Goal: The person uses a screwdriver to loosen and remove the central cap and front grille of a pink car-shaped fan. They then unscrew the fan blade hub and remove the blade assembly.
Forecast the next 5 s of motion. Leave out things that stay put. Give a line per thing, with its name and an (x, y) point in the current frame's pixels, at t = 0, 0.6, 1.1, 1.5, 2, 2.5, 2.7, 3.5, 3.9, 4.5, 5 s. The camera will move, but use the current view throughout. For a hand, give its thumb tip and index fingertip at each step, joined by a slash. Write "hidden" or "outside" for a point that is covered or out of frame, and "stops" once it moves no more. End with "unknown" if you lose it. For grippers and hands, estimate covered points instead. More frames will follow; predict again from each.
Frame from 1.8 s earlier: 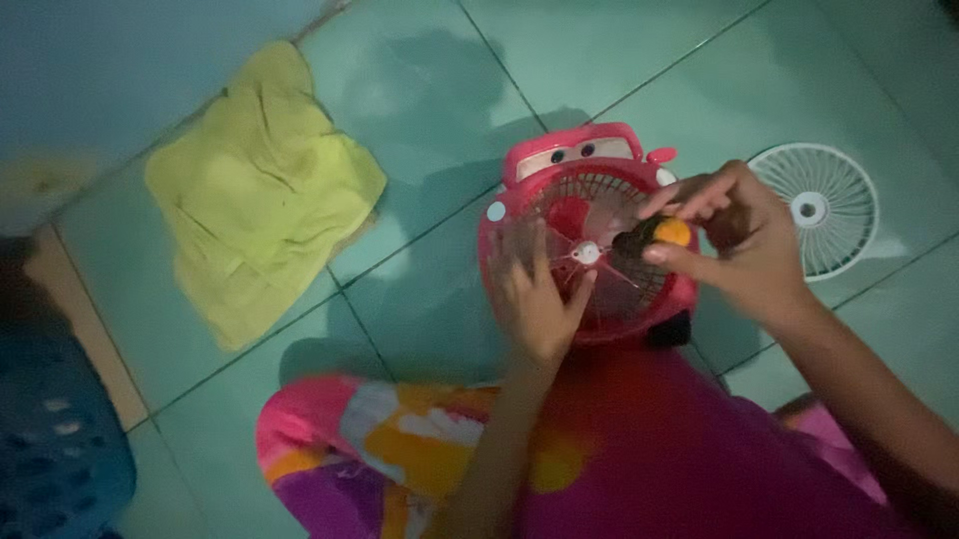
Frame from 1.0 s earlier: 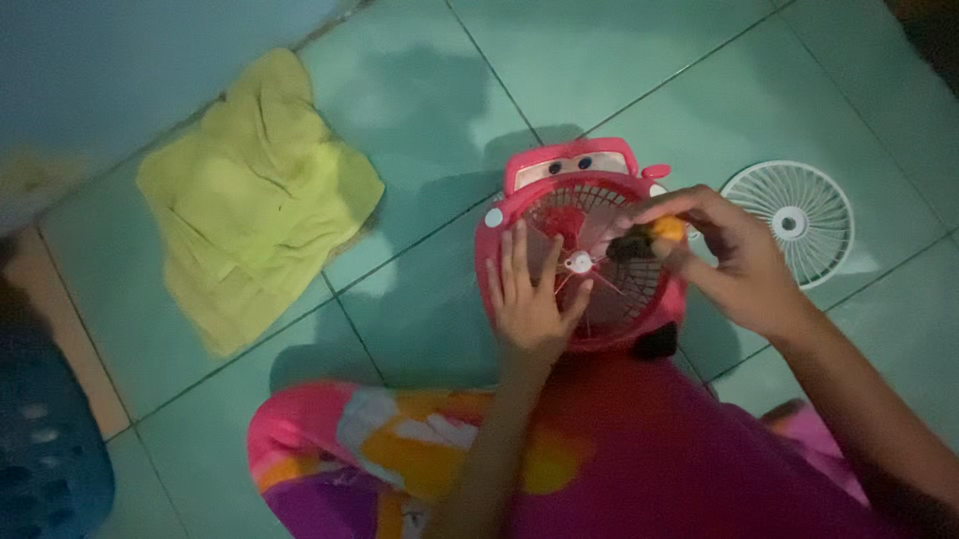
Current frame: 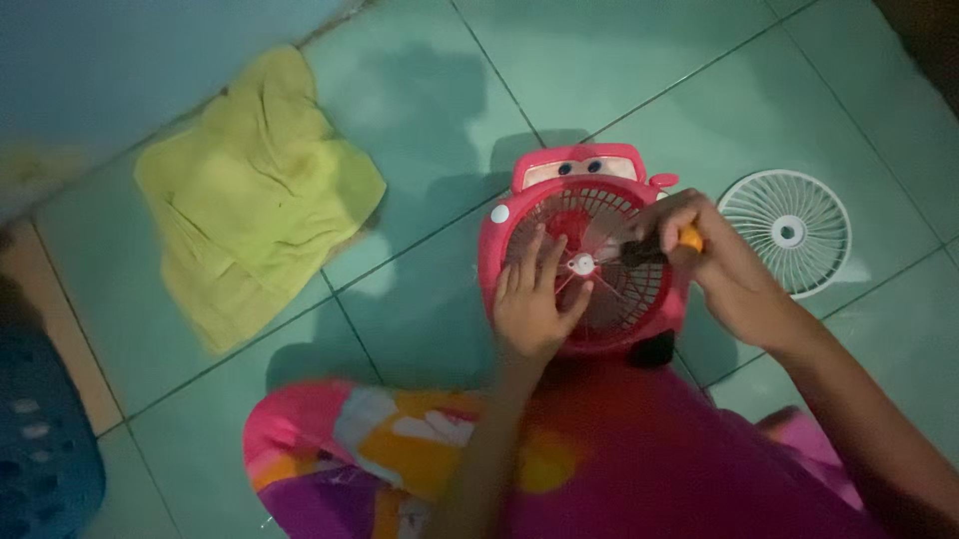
black and orange screwdriver: (650, 250) (630, 257) (646, 251) (639, 254) (644, 254) (644, 257) (643, 260) (642, 238) (641, 241) stops
left hand: (587, 286)/(556, 235) (587, 288)/(554, 236) (588, 283)/(557, 226) (588, 283)/(547, 232) (591, 285)/(552, 235) (592, 288)/(549, 239) (591, 287)/(558, 255) (588, 283)/(561, 260) (589, 286)/(562, 265) (589, 289)/(553, 259) (591, 287)/(561, 232)
right hand: (673, 258)/(664, 243) (641, 279)/(648, 232) (655, 252)/(647, 242) (655, 280)/(656, 233) (668, 249)/(647, 241) (644, 278)/(656, 239) (642, 270)/(631, 256) (638, 262)/(673, 228) (646, 255)/(671, 202) (635, 263)/(652, 206) (635, 228)/(666, 195)

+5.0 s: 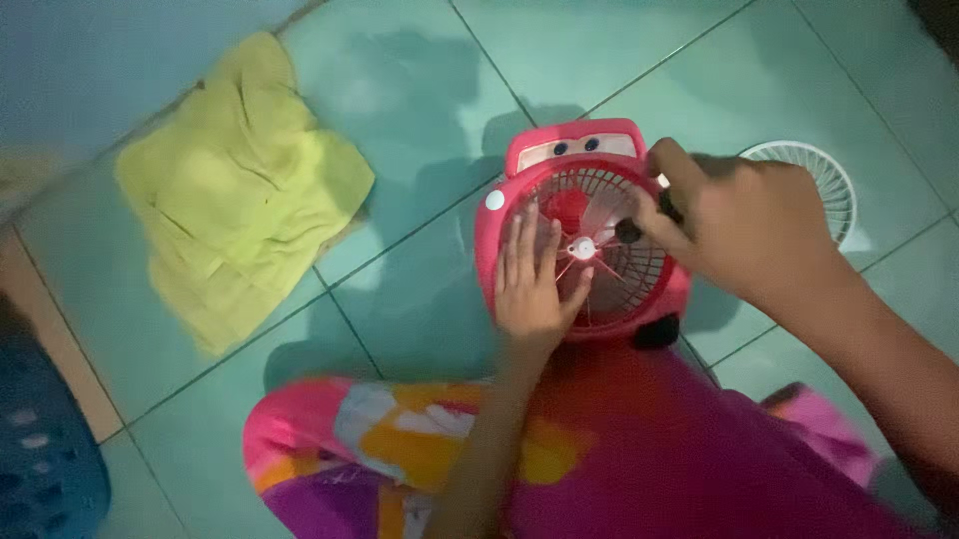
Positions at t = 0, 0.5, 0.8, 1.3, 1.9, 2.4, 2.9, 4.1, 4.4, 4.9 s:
black and orange screwdriver: (635, 226) (659, 213) (642, 238) (647, 221) (647, 232) (641, 226) (653, 236) (644, 226) (647, 219) (631, 233)
left hand: (589, 269)/(555, 213) (587, 264)/(552, 211) (589, 263)/(560, 208) (581, 273)/(543, 221) (573, 281)/(552, 240) (562, 277)/(546, 246) (562, 283)/(550, 250) (562, 279)/(548, 247) (568, 276)/(556, 247) (570, 274)/(557, 245)
right hand: (633, 206)/(665, 169) (649, 217)/(666, 188) (646, 236)/(636, 230) (659, 238)/(667, 196) (661, 238)/(655, 215) (648, 248)/(656, 191) (693, 257)/(657, 226) (675, 235)/(640, 212) (629, 241)/(638, 199) (644, 227)/(674, 171)

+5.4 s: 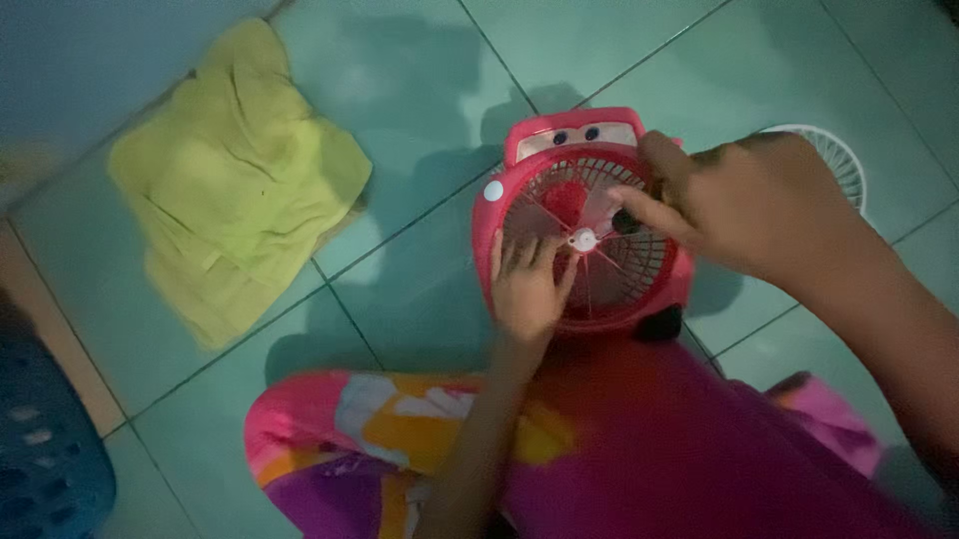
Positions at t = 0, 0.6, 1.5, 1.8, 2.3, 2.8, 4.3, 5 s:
black and orange screwdriver: (631, 219) (659, 208) (650, 221) (637, 231) (653, 217) (627, 224) (639, 210) (633, 207)
left hand: (574, 254)/(560, 236) (568, 256)/(555, 239) (565, 251)/(558, 235) (561, 252)/(558, 238) (555, 251)/(551, 242) (550, 257)/(543, 246) (559, 248)/(558, 237) (557, 255)/(560, 232)
right hand: (622, 210)/(657, 153) (640, 237)/(697, 176) (654, 206)/(691, 165) (615, 243)/(633, 186) (613, 227)/(646, 162) (627, 214)/(657, 183) (621, 226)/(643, 189) (615, 194)/(645, 174)

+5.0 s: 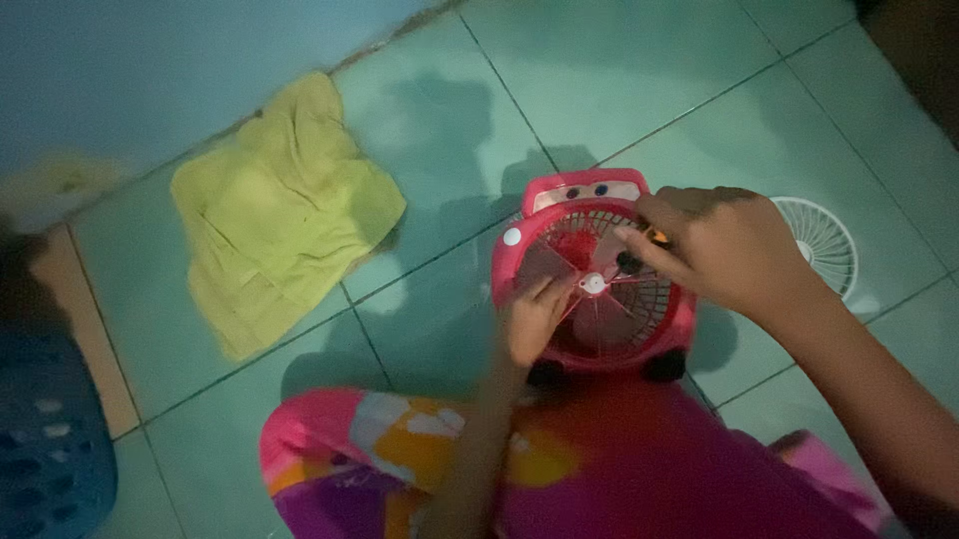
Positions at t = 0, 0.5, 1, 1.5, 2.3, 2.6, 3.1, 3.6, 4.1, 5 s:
black and orange screwdriver: (640, 252) (639, 240) (644, 241) (642, 249) (648, 253) (651, 254) (652, 261) (655, 250) (667, 252) (636, 243)
left hand: (568, 294)/(572, 273) (572, 298)/(570, 279) (566, 296)/(571, 280) (577, 294)/(570, 277) (565, 295)/(572, 280) (567, 291)/(570, 276) (512, 270)/(485, 245) (518, 270)/(485, 241) (516, 274)/(492, 242) (519, 275)/(509, 264)
right hand: (625, 239)/(651, 224) (615, 248)/(644, 221) (632, 234)/(651, 200) (625, 256)/(643, 211) (630, 260)/(645, 213) (622, 265)/(656, 217) (627, 276)/(655, 227) (636, 254)/(658, 225) (650, 264)/(677, 227) (640, 272)/(641, 226)

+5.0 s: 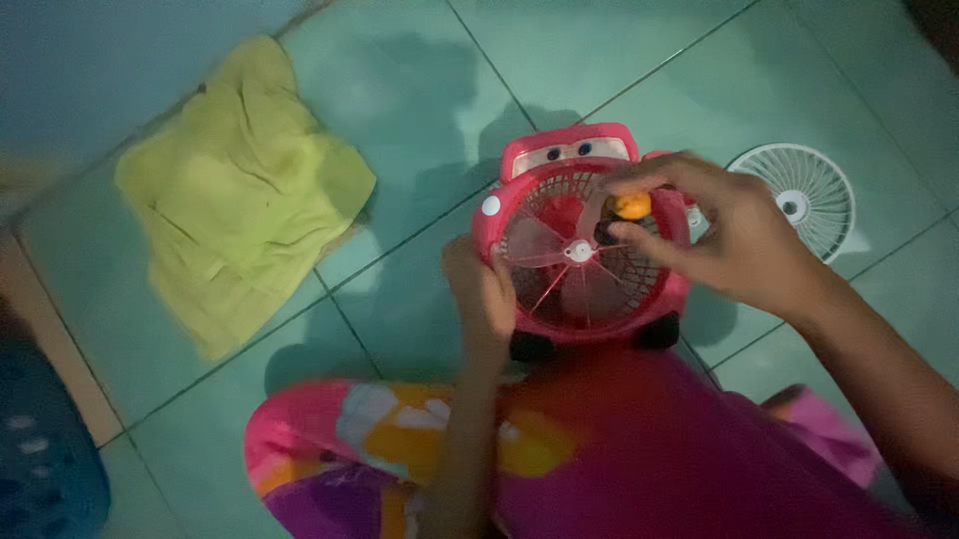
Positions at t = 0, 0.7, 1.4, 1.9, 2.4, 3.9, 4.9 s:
black and orange screwdriver: (620, 214) (631, 216) (642, 212) (630, 217) (614, 230) (722, 232) (702, 266)
left hand: (499, 250)/(487, 238) (500, 254)/(483, 241) (496, 254)/(470, 236) (496, 254)/(475, 240) (494, 253)/(466, 237) (501, 244)/(467, 222) (568, 279)/(575, 265)
right hand: (625, 246)/(625, 194) (623, 237)/(640, 188) (609, 222)/(620, 208) (616, 241)/(635, 169) (601, 255)/(611, 162) (764, 234)/(769, 208) (753, 255)/(743, 252)

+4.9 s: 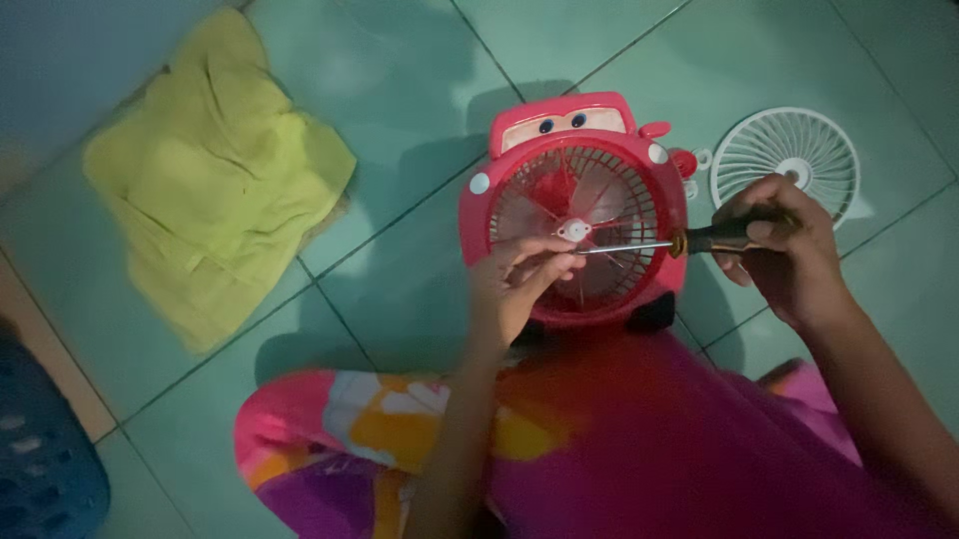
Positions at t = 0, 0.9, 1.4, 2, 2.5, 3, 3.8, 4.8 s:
black and orange screwdriver: (701, 240) (656, 254) (681, 259) (649, 271) (653, 277) (676, 286) (723, 248) (745, 259)
left hand: (561, 259)/(567, 243) (501, 277)/(509, 261) (533, 270)/(536, 254) (529, 272)/(534, 256) (527, 273)/(534, 260) (550, 276)/(553, 259) (619, 269)/(612, 258) (620, 278)/(623, 263)
right hand: (756, 225)/(745, 223) (675, 259)/(659, 242) (707, 263)/(690, 249) (733, 180)/(672, 250) (744, 171)/(675, 251) (693, 272)/(672, 273) (711, 267)/(746, 263) (641, 278)/(627, 283)

